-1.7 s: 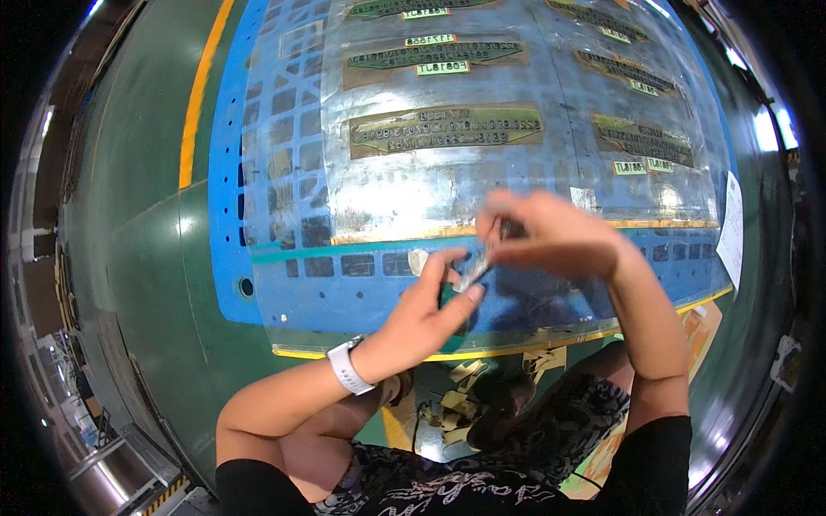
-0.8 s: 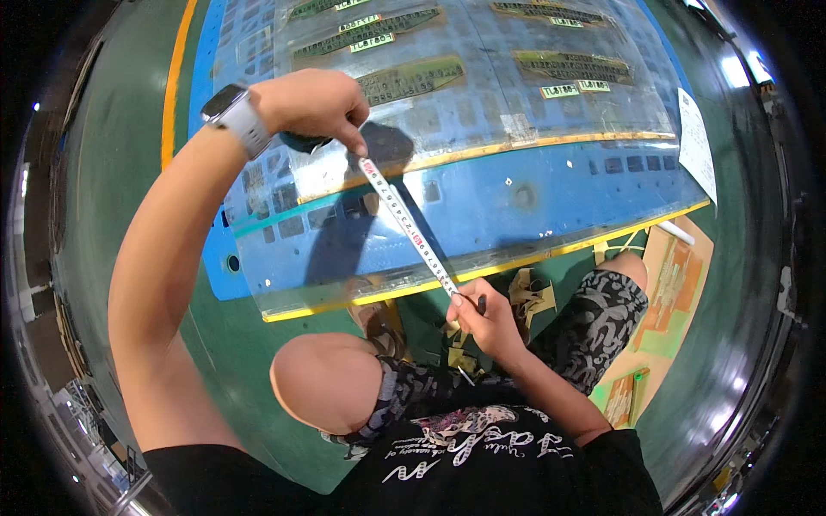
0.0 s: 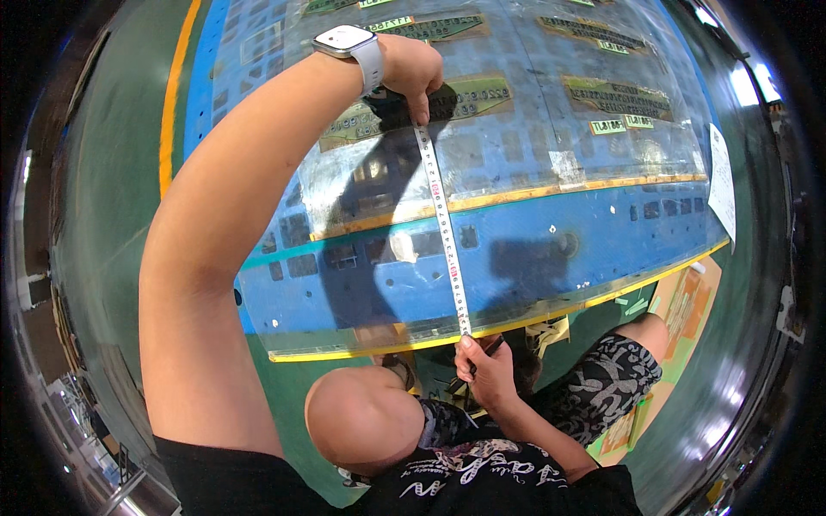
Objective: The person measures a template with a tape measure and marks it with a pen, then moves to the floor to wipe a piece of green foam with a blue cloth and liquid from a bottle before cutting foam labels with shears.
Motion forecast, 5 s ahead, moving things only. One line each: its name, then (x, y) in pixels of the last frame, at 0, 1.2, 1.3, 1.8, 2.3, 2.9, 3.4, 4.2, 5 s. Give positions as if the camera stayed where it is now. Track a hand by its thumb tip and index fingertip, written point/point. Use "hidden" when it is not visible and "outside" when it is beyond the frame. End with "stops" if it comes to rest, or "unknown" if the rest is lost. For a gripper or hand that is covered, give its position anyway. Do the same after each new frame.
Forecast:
green tape measure: (394, 101) (391, 111) (392, 116) (398, 122) (407, 126) (406, 125) (408, 126) (350, 308) (382, 300)
black marker pen: (490, 350) (479, 353) (478, 352) (481, 352) (481, 353) (481, 353) (481, 372) (568, 172) outside
clear plastic template sheet with printing plates: (516, 71) (516, 71) (516, 71) (516, 71) (516, 71) (516, 71) (516, 71) (512, 40) outside
left hand: (421, 119)/(409, 96) (413, 128)/(404, 96) (414, 132)/(405, 98) (413, 137)/(404, 102) (415, 138)/(405, 105) (416, 138)/(405, 105) (415, 138)/(408, 103) (371, 332)/(349, 315) (394, 321)/(380, 308)
right hand: (465, 339)/(464, 343) (451, 346)/(451, 355) (452, 346)/(452, 355) (454, 346)/(454, 353) (452, 347)/(453, 354) (453, 346)/(453, 355) (477, 379)/(481, 365) (545, 184)/(536, 155) outside

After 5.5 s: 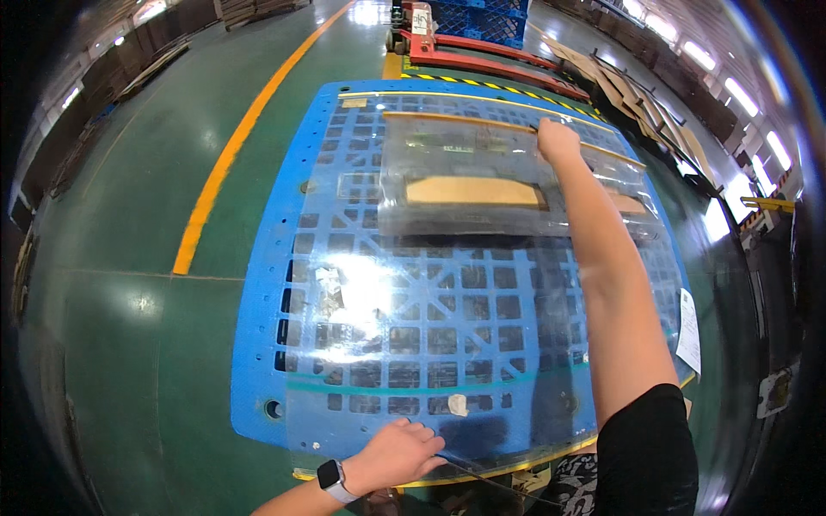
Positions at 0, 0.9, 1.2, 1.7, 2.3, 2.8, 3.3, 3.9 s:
green tape measure: (432, 451) (427, 405) (428, 285) (481, 295) (459, 293) (471, 294) (474, 296) (477, 299)
black marker pen: (545, 129) (583, 291) (526, 474) (527, 476) (577, 402) (585, 383) (567, 352) (618, 321)
black pen cap: hidden hidden hidden hidden (546, 420) (559, 406) (562, 387) (564, 396)
clear plastic template sheet with printing plates: (523, 174) (526, 209) stops
left hand: (443, 463)/(431, 452) (431, 424)/(419, 412) (470, 318)/(456, 302) (495, 323)/(490, 304) (476, 314)/(471, 293) (480, 306)/(477, 284) unknown
right hand: (545, 132)/(547, 132) (577, 299)/(563, 281) (520, 472)/(511, 446) (514, 472)/(504, 463) (593, 377)/(571, 375) (589, 370)/(568, 373) (568, 362)/(551, 366) (613, 327)/(596, 328)

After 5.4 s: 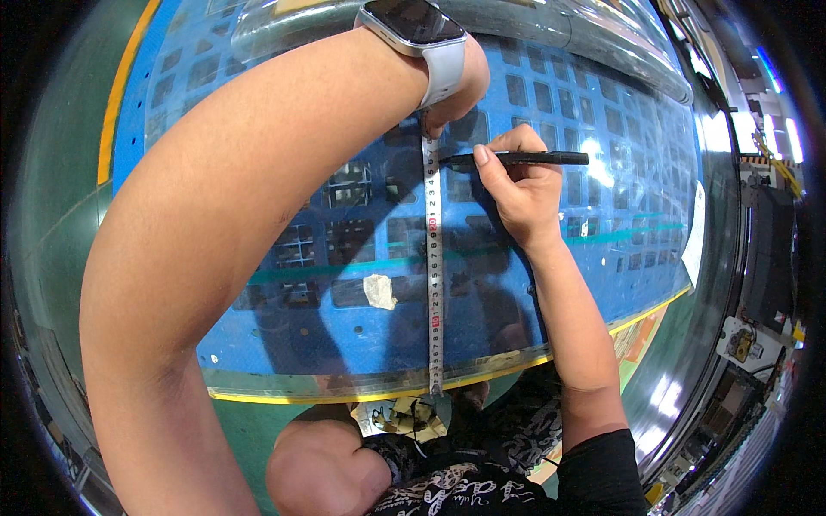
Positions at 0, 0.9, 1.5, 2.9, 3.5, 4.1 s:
green tape measure: (423, 126) (424, 127) (417, 130) (227, 333) (289, 340) (281, 371)
black marker pen: (516, 159) (514, 157) (514, 155) (546, 302) (601, 1) outside
clear plastic template sheet with printing plates: (503, 21) (503, 21) (503, 21) (503, 21) (503, 21) outside
left hand: (428, 130)/(430, 91) (427, 130)/(426, 94) (418, 129)/(424, 92) (247, 353)/(242, 353) (254, 327)/(264, 334) (253, 330)/(266, 344)
right hand: (473, 152)/(488, 161) (473, 153)/(487, 160) (476, 149)/(487, 160) (535, 318)/(550, 304) outside outside

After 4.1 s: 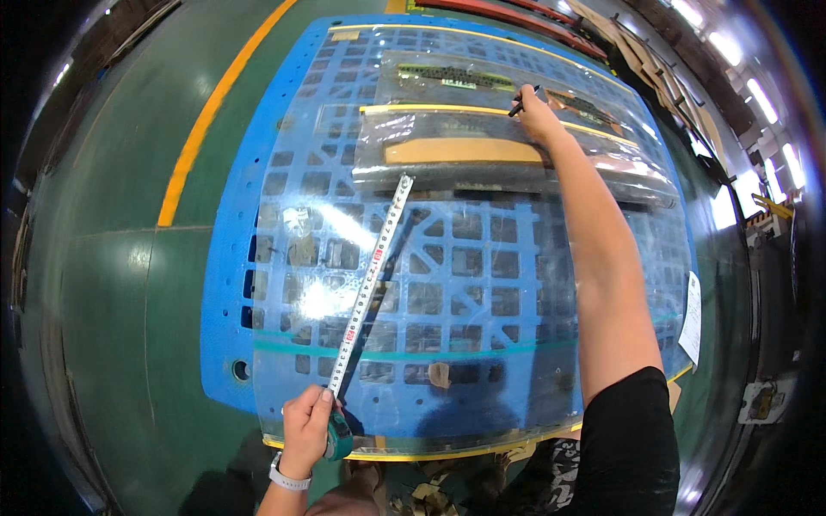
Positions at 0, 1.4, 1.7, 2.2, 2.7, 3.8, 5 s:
green tape measure: (334, 435) (334, 432) (339, 431) (355, 422) (382, 415) (434, 372) (434, 372)
black marker pen: (523, 102) (552, 141) (549, 144) (584, 273) (583, 317) (619, 334) hidden
clear plastic template sheet with printing plates: (516, 132) (532, 151) (532, 151) (550, 150) (550, 150) (550, 150) hidden
clear bottle with blue cap: hidden hidden hidden (203, 326) (203, 326) (221, 305) hidden
left hand: (329, 394)/(334, 408) (313, 388)/(325, 401) (317, 387)/(327, 397) (342, 384)/(344, 393) (382, 367)/(374, 371) (248, 316)/(206, 296) unknown
right hand: (520, 106)/(522, 97) (543, 141)/(552, 137) (541, 144)/(550, 139) (576, 281)/(574, 269) (574, 328)/(576, 308) (637, 336)/(639, 321) outside

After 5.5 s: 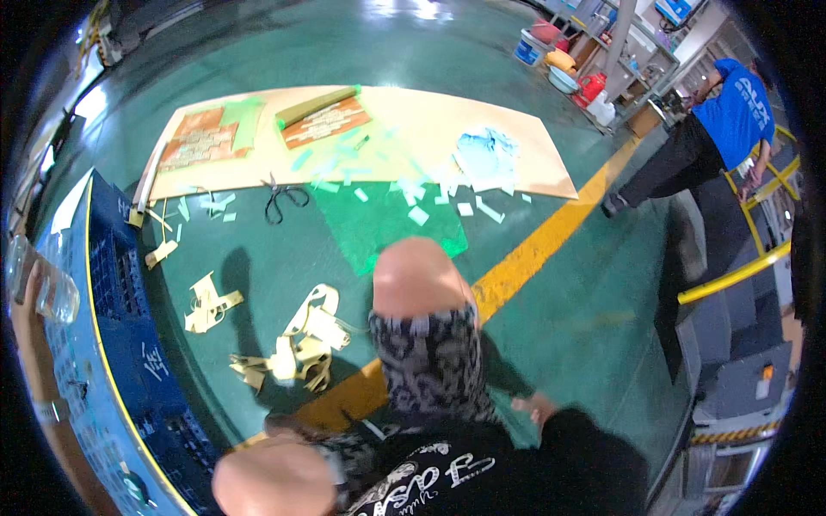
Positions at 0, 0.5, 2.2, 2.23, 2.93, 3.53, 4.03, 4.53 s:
clear bottle with blue cap: (44, 284) outside (337, 89) (343, 90) (395, 126) (453, 112) (474, 133) (485, 142)
blue cloth: (487, 156) (487, 156) (487, 156) (487, 156) (489, 152) (553, 149) stops
green foam sheet: (480, 178) (480, 178) (480, 178) (480, 178) (480, 178) (480, 178) (484, 182) (494, 159)
left hand: (39, 271)/(35, 251) outside (357, 96)/(335, 81) (362, 98)/(340, 83) (416, 133)/(398, 111) (469, 120)/(456, 106) (490, 141)/(475, 124) (497, 148)/(483, 132)
right hand: (519, 387)/(525, 388) (498, 418)/(523, 425) (515, 84)/(523, 82) (517, 89)/(524, 87) (484, 148)/(483, 129) (529, 155)/(524, 144) (498, 170)/(494, 158) (510, 148)/(510, 150)

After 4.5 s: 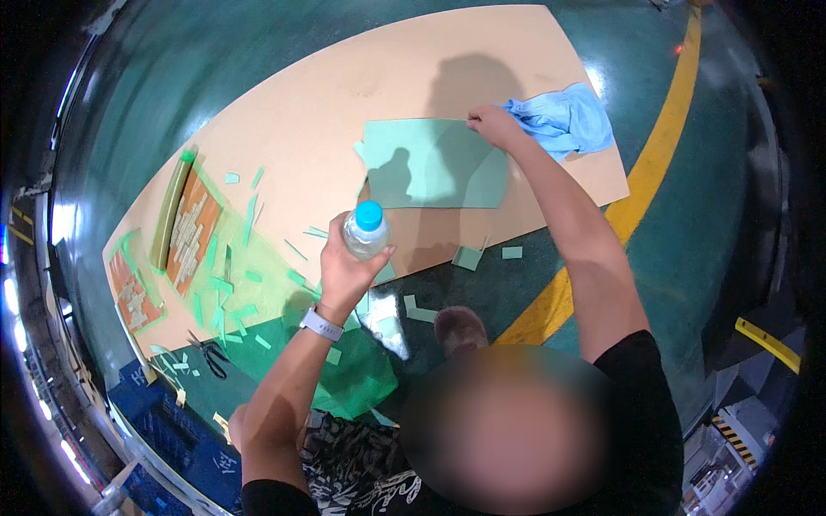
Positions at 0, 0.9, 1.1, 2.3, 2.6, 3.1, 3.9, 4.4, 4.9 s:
clear bottle with blue cap: (366, 231) (397, 209) (397, 208) (320, 182) (283, 187) (282, 194) stops
blue cloth: (563, 121) (547, 123) (547, 123) (548, 121) (468, 138) (449, 145) (442, 150) (476, 168) (461, 200)
left hand: (391, 248)/(354, 213) (410, 221)/(388, 208) (409, 219)/(386, 204) (347, 200)/(310, 179) (305, 181)/(264, 182) (343, 232)/(332, 216) (380, 230)/(382, 206) (380, 218)/(381, 203) (426, 246)/(430, 241)
right hand: (466, 125)/(467, 122) (531, 143)/(556, 110) (535, 139)/(562, 105) (562, 132)/(567, 107) (467, 155)/(473, 128) (419, 178)/(443, 140) (414, 173)/(403, 154) (513, 162)/(501, 143) (520, 192)/(493, 177)

